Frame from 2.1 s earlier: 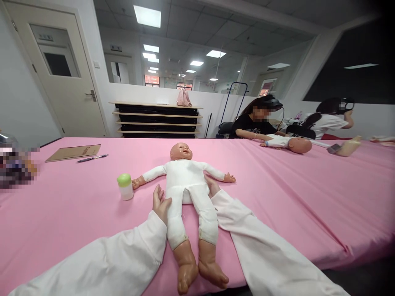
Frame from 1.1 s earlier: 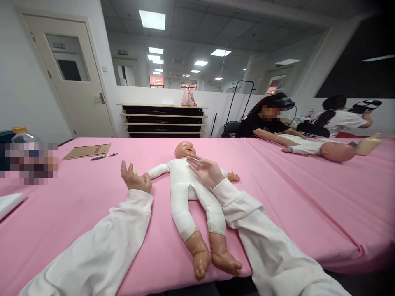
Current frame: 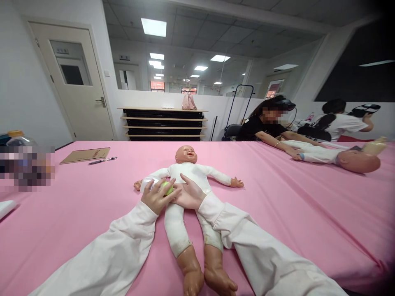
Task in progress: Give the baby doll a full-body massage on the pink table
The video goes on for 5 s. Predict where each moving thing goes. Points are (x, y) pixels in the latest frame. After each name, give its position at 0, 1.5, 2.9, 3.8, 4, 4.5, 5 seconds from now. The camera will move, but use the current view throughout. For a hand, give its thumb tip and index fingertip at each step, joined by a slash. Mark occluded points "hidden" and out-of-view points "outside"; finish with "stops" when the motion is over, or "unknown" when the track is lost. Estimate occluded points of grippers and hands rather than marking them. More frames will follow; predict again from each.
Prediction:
small bottle with green cap: (162, 188) (142, 187) stops
left hand: (171, 194)/(176, 190) (177, 209)/(184, 190) (187, 147)/(183, 144) (180, 149)/(182, 145) (183, 150)/(182, 145) (180, 149)/(182, 145) (184, 148)/(182, 145)
right hand: (178, 174)/(164, 181) (178, 172)/(156, 184) (187, 146)/(185, 143) stops

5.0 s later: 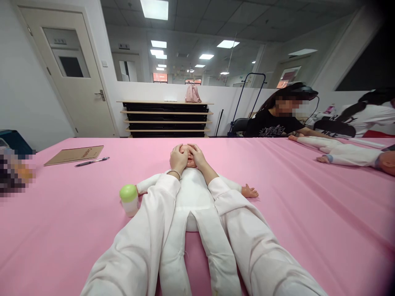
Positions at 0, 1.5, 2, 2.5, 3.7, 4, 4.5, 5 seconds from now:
left hand: (185, 148)/(184, 144) (185, 149)/(183, 144) (184, 150)/(183, 144) (182, 149)/(183, 144) (179, 149)/(182, 144) (178, 150)/(181, 144) (188, 158)/(180, 147) (192, 163)/(182, 147)
right hand: (190, 147)/(187, 145) (189, 148)/(187, 144) (189, 149)/(187, 144) (193, 149)/(187, 144) (193, 148)/(189, 144) (194, 149)/(193, 143) (189, 158)/(193, 148) (190, 162)/(195, 149)

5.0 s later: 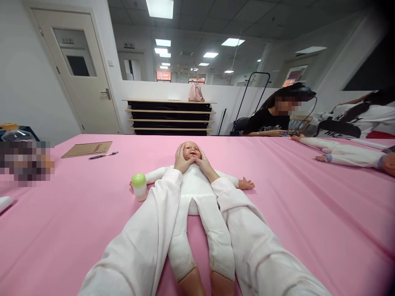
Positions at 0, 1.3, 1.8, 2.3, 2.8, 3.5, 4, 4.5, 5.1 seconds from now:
right hand: (192, 157)/(197, 146) (194, 154)/(196, 145) (194, 153)/(196, 145) (194, 153)/(196, 145) (194, 154)/(196, 145) (195, 154)/(196, 145) (193, 155)/(197, 145) (195, 152)/(198, 146) (209, 172)/(207, 168)

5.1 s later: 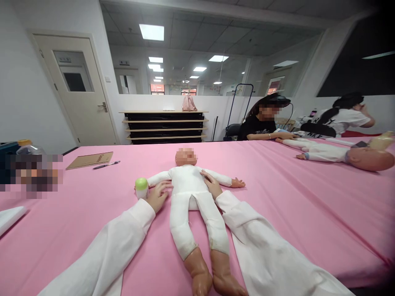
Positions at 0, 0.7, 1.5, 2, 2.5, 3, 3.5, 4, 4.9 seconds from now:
small bottle with green cap: (142, 190) (142, 190) (142, 190) (142, 190) (141, 187) (141, 188) (165, 192) (163, 192) (150, 191)
left hand: (167, 191)/(172, 187) (167, 197)/(174, 188) (167, 199)/(174, 189) (166, 199)/(173, 190) (152, 190)/(153, 180) (147, 188)/(131, 178) (167, 193)/(178, 189) (165, 194)/(177, 187) (176, 203)/(183, 189)
right hand: (204, 173)/(202, 169) (205, 174)/(202, 171) (204, 173)/(201, 170) (204, 174)/(201, 171) (204, 169)/(200, 167) (173, 177)/(161, 182) unknown

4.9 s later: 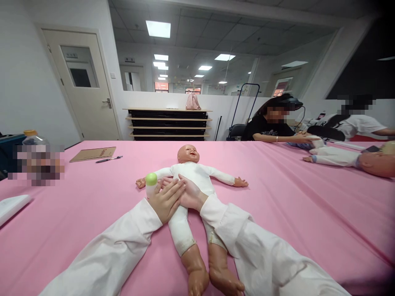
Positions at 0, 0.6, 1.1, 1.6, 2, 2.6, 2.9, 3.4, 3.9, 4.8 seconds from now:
left hand: (178, 199)/(186, 185) (179, 200)/(187, 188) (178, 202)/(188, 194) (179, 206)/(188, 195) (178, 202)/(186, 193) (178, 205)/(187, 197) (177, 204)/(188, 194) (178, 202)/(187, 192) (176, 201)/(185, 193) (180, 203)/(190, 192)

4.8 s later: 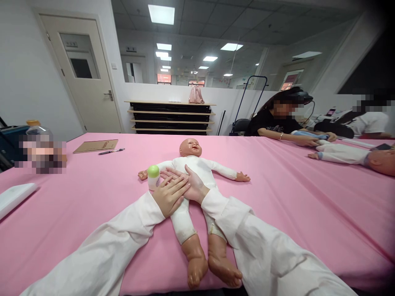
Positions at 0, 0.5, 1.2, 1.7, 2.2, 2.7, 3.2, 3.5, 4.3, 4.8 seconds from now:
left hand: (182, 196)/(192, 184) (180, 197)/(191, 188) (191, 185)/(202, 178) (194, 184)/(199, 173) (187, 178)/(191, 173) (188, 181)/(198, 177) (187, 178)/(187, 169) (189, 181)/(194, 179) (188, 180)/(191, 175) (189, 181)/(194, 180)
right hand: (182, 165)/(165, 168) (181, 166)/(167, 170) (190, 176)/(180, 175) (191, 170)/(184, 165) (198, 176)/(193, 168) (198, 177)/(190, 170) (200, 174)/(200, 166) (201, 175)/(196, 169) (202, 173)/(198, 168) (198, 179)/(190, 173)

